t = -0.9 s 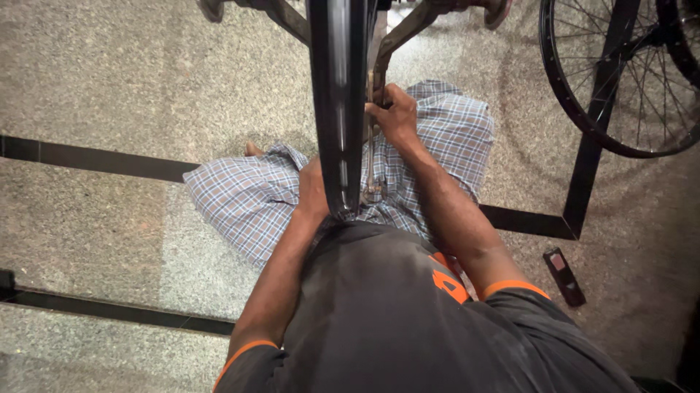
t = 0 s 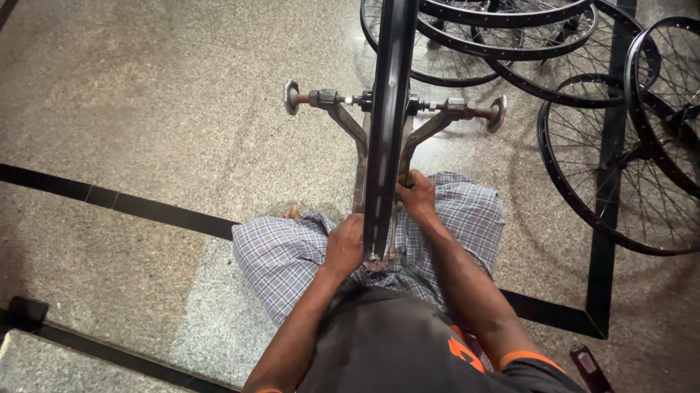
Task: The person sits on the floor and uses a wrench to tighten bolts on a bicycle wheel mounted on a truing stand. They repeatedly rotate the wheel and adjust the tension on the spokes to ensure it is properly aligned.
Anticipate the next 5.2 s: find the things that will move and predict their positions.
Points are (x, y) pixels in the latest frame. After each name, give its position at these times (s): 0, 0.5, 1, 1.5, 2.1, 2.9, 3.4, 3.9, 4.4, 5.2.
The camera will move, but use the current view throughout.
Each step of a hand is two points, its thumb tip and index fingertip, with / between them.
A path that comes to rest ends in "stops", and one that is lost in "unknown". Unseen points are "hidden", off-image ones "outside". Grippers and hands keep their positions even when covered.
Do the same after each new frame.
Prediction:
black spoked bicycle wheel: (390, 104) (392, 107) (398, 100) (400, 103) (392, 106) (380, 136) (377, 135) (383, 129) (399, 120) (404, 109)
left hand: (370, 231)/(371, 219) (370, 230)/(370, 216) (360, 230)/(365, 212) (358, 232)/(366, 213) (362, 224)/(365, 207) (375, 227)/(374, 212) (375, 227)/(374, 213) (376, 227)/(374, 216) (369, 256)/(362, 231) (386, 195)/(396, 145)
right hand: (395, 184)/(401, 180) (395, 185)/(403, 185) (397, 184)/(406, 183) (398, 182)/(406, 183) (400, 175)/(407, 175) (393, 177)/(402, 174) (391, 177)/(402, 175) (397, 174)/(403, 172) (406, 178)/(403, 177) (405, 166)/(405, 162)

